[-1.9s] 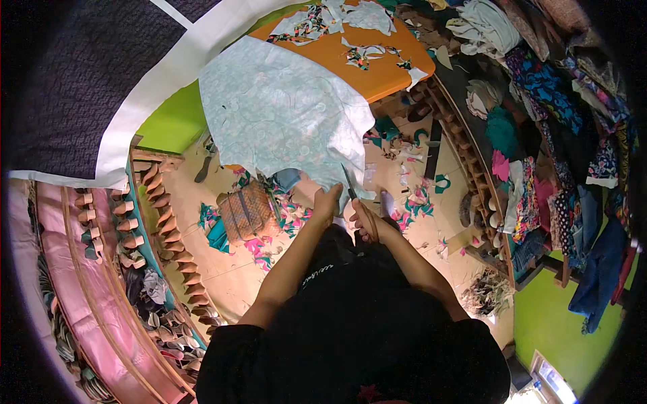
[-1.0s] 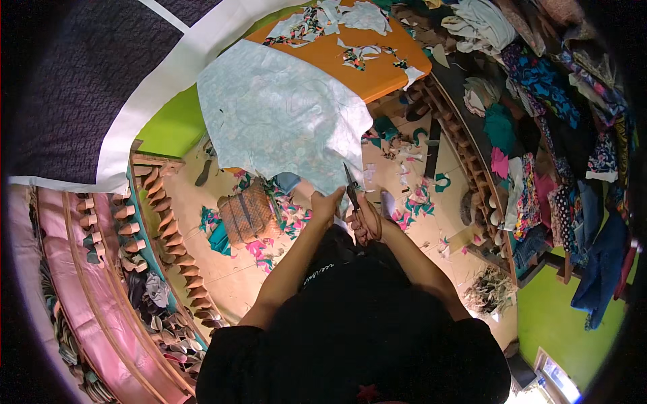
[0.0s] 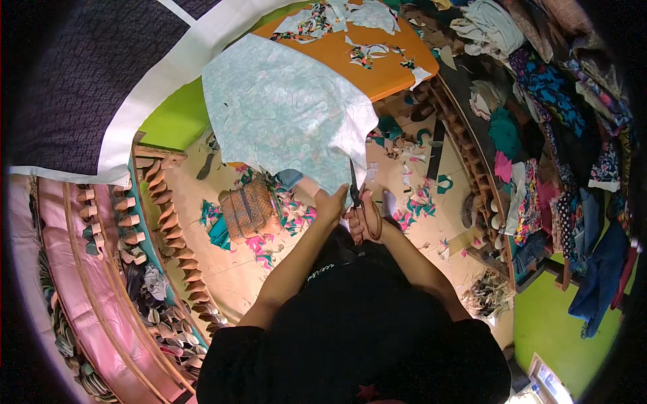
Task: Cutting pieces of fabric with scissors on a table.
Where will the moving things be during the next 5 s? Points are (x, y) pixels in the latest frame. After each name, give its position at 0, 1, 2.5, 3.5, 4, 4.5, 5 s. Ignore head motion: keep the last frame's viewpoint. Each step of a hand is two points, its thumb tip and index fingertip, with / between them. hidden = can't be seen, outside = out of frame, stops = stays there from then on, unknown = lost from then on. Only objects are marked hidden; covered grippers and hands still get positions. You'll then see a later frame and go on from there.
large tailor's scissors: (357, 198) (354, 196) (355, 196) (361, 216) (350, 210) (343, 203) (341, 201)
left hand: (346, 182)/(339, 183) (343, 183)/(337, 183) (336, 178)/(330, 177) (332, 179)/(330, 177) (335, 184)/(328, 183) stops
right hand: (371, 189)/(348, 217) (366, 185)/(350, 217) (361, 191)/(356, 221) (369, 215)/(359, 237) (364, 197)/(343, 232) (353, 195)/(332, 223) (350, 193)/(334, 220)

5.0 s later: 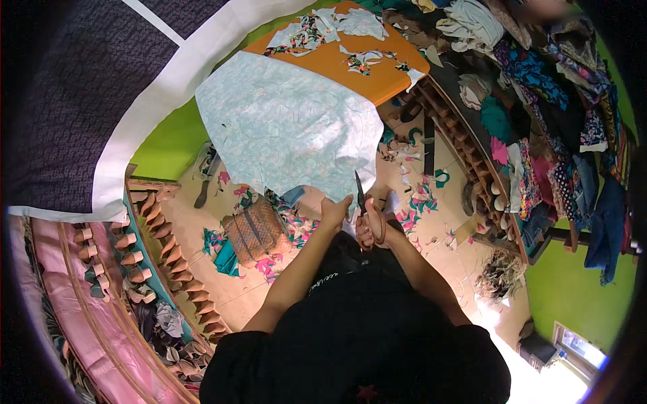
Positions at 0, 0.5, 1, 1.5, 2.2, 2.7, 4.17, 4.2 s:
large tailor's scissors: (363, 206) (364, 203) (366, 199) (367, 200) (363, 190) (359, 190) (356, 180) (355, 179)
left hand: (351, 196)/(348, 200) (353, 197)/(349, 201) (354, 198)/(349, 197) (351, 205)/(346, 201) (350, 205)/(343, 199) (351, 208)/(341, 202) (346, 213)/(339, 208) (346, 213)/(339, 209)
right hand: (371, 197)/(359, 225) (372, 192)/(361, 221) (373, 188)/(364, 216) (369, 190)/(372, 216) (367, 186)/(375, 206) (364, 184)/(371, 205) (359, 173)/(373, 188) (358, 171)/(372, 186)

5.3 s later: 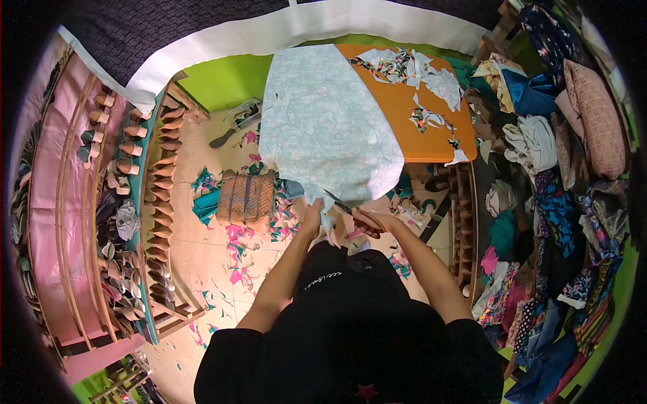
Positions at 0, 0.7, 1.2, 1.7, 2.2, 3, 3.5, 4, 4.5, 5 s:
large tailor's scissors: (349, 210) (345, 207) (344, 205) (343, 199) (342, 199) (340, 194) (334, 191) (331, 186) (326, 187) (323, 185)
large pale blue patterned fabric sheet: (326, 123) (323, 124) (320, 121) (321, 120) (320, 121) (318, 121) (315, 120) (315, 117) stops
left hand: (322, 202)/(324, 201) (333, 200)/(328, 201) (331, 196)/(329, 200) (332, 193)/(332, 199) (333, 198)/(333, 202) (334, 203)/(333, 205) (337, 203)/(336, 205) stops
right hand: (353, 211)/(359, 228) (351, 205)/(354, 225) (349, 201)/(351, 223) (348, 196)/(350, 218) (348, 193)/(355, 214) (344, 192)/(358, 205) (337, 189)/(356, 198) (333, 188)/(353, 194) (327, 186)/(351, 192) (320, 187)/(347, 191)

